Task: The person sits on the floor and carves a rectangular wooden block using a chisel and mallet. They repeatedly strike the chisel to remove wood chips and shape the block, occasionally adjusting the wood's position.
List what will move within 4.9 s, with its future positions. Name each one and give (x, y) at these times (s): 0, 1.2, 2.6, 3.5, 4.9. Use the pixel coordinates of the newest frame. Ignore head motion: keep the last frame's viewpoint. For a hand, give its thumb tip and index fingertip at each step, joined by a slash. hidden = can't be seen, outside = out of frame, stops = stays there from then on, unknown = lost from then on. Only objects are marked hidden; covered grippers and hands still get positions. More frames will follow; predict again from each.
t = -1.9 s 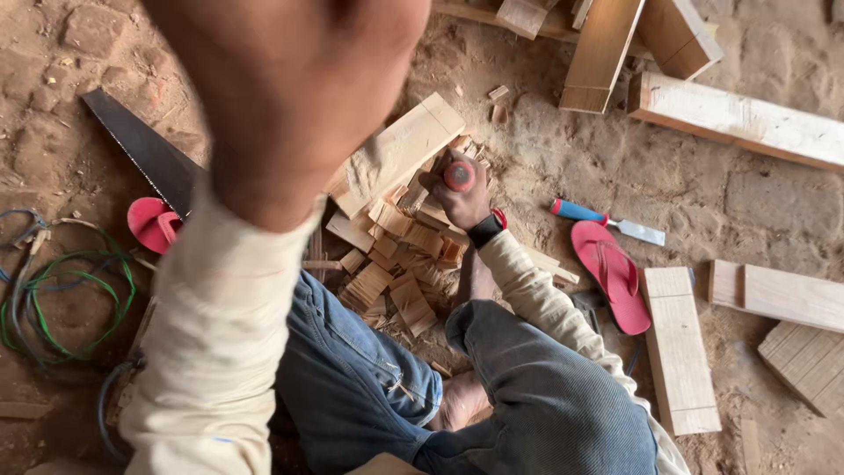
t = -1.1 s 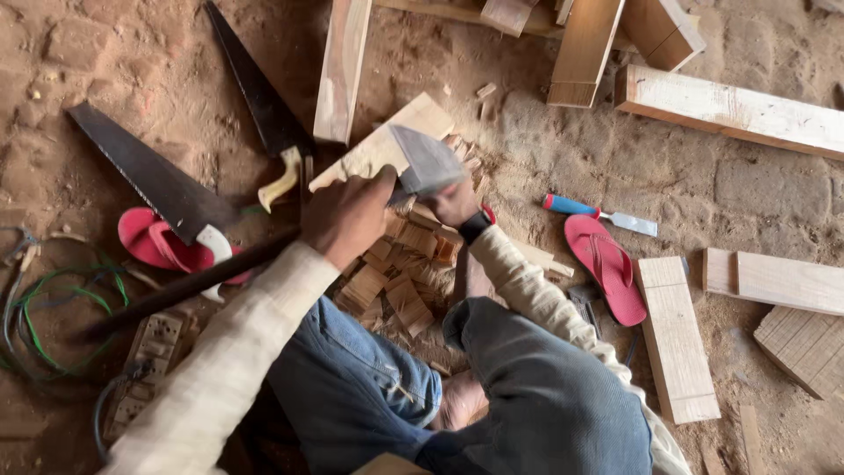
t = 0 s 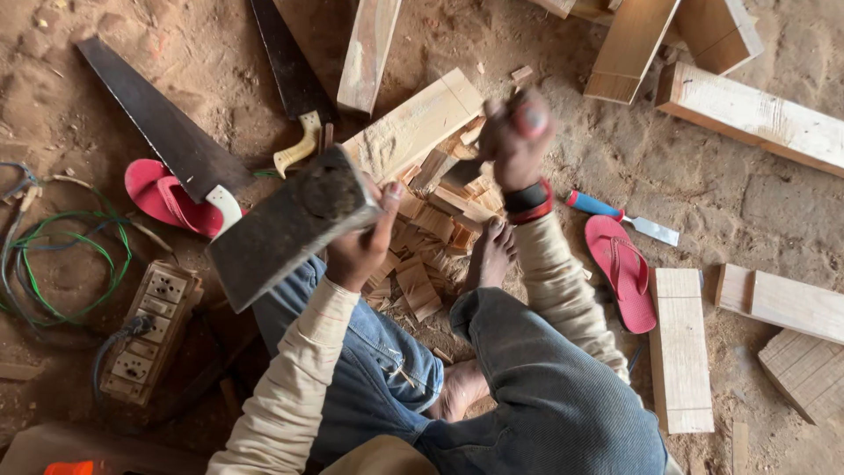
steel adze hammer with long dark handle: (301, 222) (301, 202) (417, 91) (252, 52) (358, 256)
red-handled chisel: (508, 136) (489, 144) (473, 169) (469, 171) (430, 168)
left hand: (394, 196)/(390, 205) (403, 180)/(393, 181) (449, 173)/(435, 164) (464, 108)/(473, 84) (435, 243)/(429, 237)
right hand: (494, 111)/(503, 123) (467, 131)/(480, 136) (448, 175)/(457, 162) (437, 179)/(451, 165) (404, 172)/(415, 164)

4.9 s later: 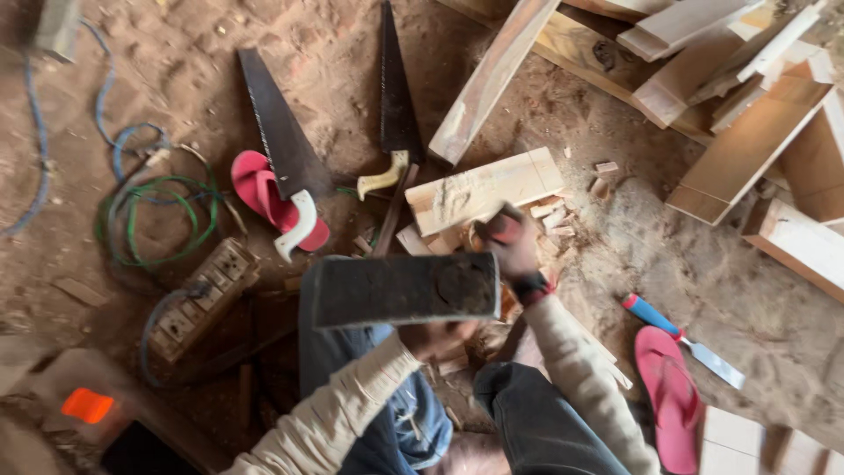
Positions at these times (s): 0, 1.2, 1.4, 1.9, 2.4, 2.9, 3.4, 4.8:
steel adze hammer with long dark handle: (409, 290) (430, 315) (436, 314) (416, 240) (536, 216) (528, 223) (524, 230) (339, 277)
red-handled chisel: (498, 230) (562, 202) (561, 205) (565, 222) (552, 238) (541, 251) (532, 263) (566, 209)
left hand: (484, 301)/(480, 294) (500, 332)/(490, 290) (503, 332)/(494, 302) (499, 280)/(507, 261) (521, 267)/(523, 227) (501, 243)/(506, 217) (496, 249)/(502, 228) (439, 270)/(423, 260)
right hand: (473, 226)/(485, 222) (541, 177)/(556, 187) (539, 178)/(555, 188) (541, 224)/(546, 215) (508, 253)/(513, 238) (530, 245)/(528, 226) (510, 253)/(520, 226) (552, 180)/(559, 193)

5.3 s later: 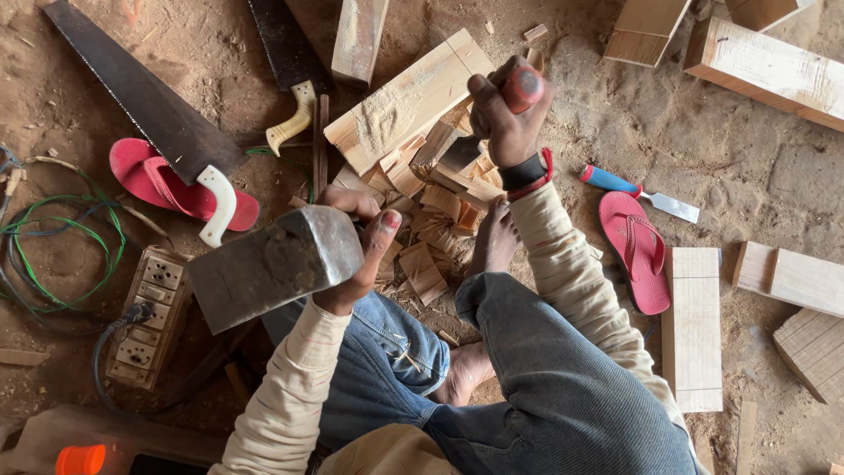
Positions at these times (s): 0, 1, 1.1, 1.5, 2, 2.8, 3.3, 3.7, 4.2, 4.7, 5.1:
steel adze hammer with long dark handle: (280, 267) (422, 45) (292, 87) (440, 31) (423, 101) (399, 110) (356, 129) (350, 213) (308, 236) (318, 248) (332, 237)
red-handled chisel: (501, 111) (497, 151) (501, 147) (491, 145) hidden hidden hidden (522, 113) (513, 109) (515, 115) (519, 133)
left hand: (392, 217)/(368, 215) (495, 150)/(484, 134) (494, 147)/(474, 133) (488, 150)/(484, 109) (449, 159)/(445, 136) (488, 173)/(467, 164) (490, 213)/(488, 163) (464, 195)/(450, 186) (418, 191)/(399, 194) (428, 196)/(407, 203) (449, 208)/(421, 206)
right hand: (479, 82)/(492, 93) (454, 155)/(470, 119) (464, 158)/(483, 111) (460, 159)/(476, 109) (443, 156)/(443, 122) (428, 145)/(429, 113) (545, 90)/(561, 84) (500, 80)/(516, 94) (489, 77)/(503, 88) (486, 84)/(503, 98) (483, 110)/(499, 122)

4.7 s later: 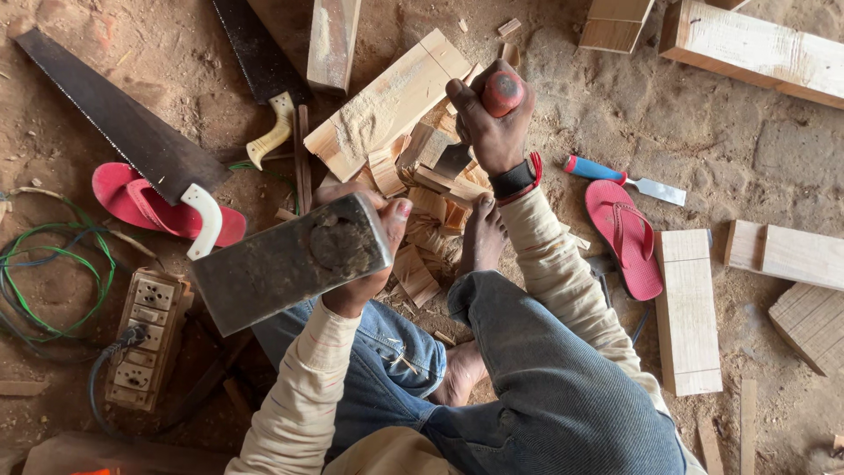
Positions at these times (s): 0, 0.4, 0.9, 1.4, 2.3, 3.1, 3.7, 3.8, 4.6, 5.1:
steel adze hammer with long dark handle: (295, 261) (309, 249) (407, 65) (408, 72) (448, 96) (361, 130) (290, 258) (296, 267) (299, 296) (270, 296)
red-handled chisel: (487, 113) (493, 131) (485, 142) (476, 151) (471, 170) (530, 184) (567, 193) (567, 193) (533, 193) (550, 96)
notched rectangular wooden block: (468, 190) (468, 190) (468, 190) (468, 190) (468, 190) (468, 190) (491, 178) (490, 181) (461, 208) (461, 208)
left hand: (403, 202)/(383, 210) (424, 212)/(396, 212) (434, 149)/(421, 140) (439, 149)/(428, 135) (456, 174)/(444, 149) (447, 196)/(439, 167) (391, 214)/(388, 217) (392, 217)/(382, 222) (393, 228)/(385, 238) (375, 224)/(353, 242)
right hand: (455, 85)/(473, 98) (454, 110)/(472, 121) (448, 144)/(463, 119) (440, 159)/(441, 136) (434, 158)/(434, 137) (522, 97)/(535, 84) (472, 200)/(482, 140) (472, 201)/(479, 135) (475, 188)/(479, 181) (508, 100)/(524, 96)

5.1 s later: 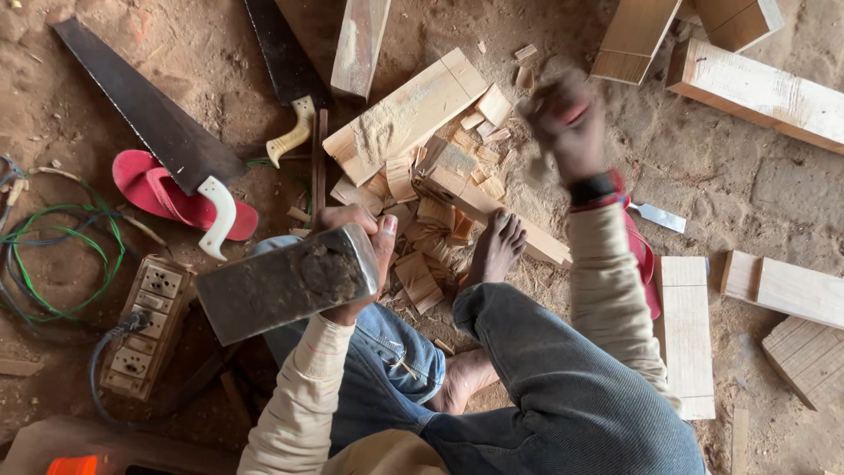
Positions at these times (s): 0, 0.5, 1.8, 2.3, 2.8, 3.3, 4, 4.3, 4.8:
steel adze hammer with long dark handle: (290, 282) (298, 269) (423, 111) (440, 141) (437, 142) (338, 93) (300, 261) (309, 254) (313, 212)
red-handled chisel: (564, 116) (500, 124) (474, 160) (467, 160) (492, 156) (515, 152) (516, 133) (507, 125) (495, 144)
left hand: (395, 221)/(373, 237) (401, 211)/(379, 222) (422, 188)/(414, 156) (421, 175)/(414, 136) (408, 173)/(399, 135) (456, 191)/(444, 155) (413, 212)/(385, 215) (424, 207)/(397, 208) (426, 195)/(428, 182)
right hand: (526, 116)/(540, 114) (490, 99)/(503, 100) (447, 163)/(455, 128) (464, 140)/(456, 127) (436, 171)/(439, 140) (490, 147)/(502, 114) (501, 99)/(512, 115) (487, 93)/(499, 108) (471, 137)/(474, 132)

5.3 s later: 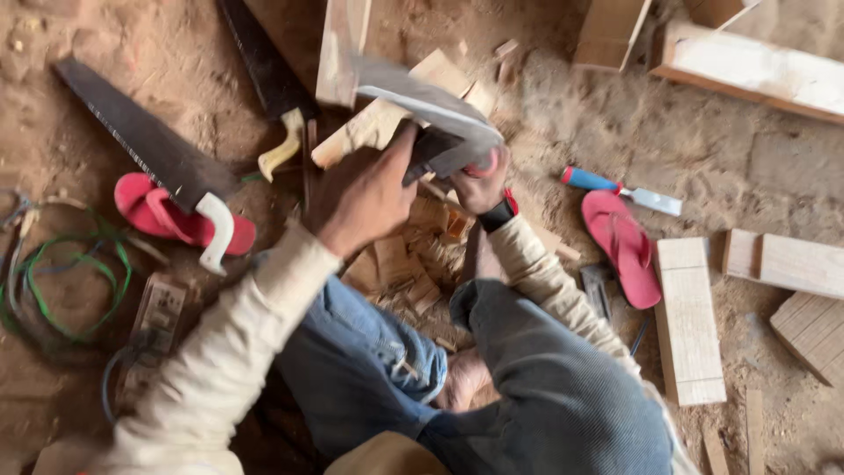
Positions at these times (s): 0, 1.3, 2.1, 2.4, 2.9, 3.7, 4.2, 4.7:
steel adze hammer with long dark handle: (429, 116) (293, 248) (324, 89) (267, 130) (286, 151) (422, 169) (418, 144) (435, 152)
red-handled chisel: (477, 164) (482, 144) (464, 151) (503, 138) hidden hidden (462, 176) (459, 183)
left hand: (426, 165)/(421, 110) (389, 192)/(371, 199) (405, 161)/(381, 129) (393, 155)/(369, 182) (417, 182)/(378, 148) (434, 189)/(421, 160) (415, 169)/(405, 155) (413, 180)/(411, 164)
right hand: (448, 163)/(448, 135) (463, 125)/(468, 136) (445, 139)/(448, 139) (460, 127)/(462, 132) (476, 148)/(450, 109) (430, 172)/(444, 130) (450, 173)/(457, 125) (441, 180)/(434, 149)

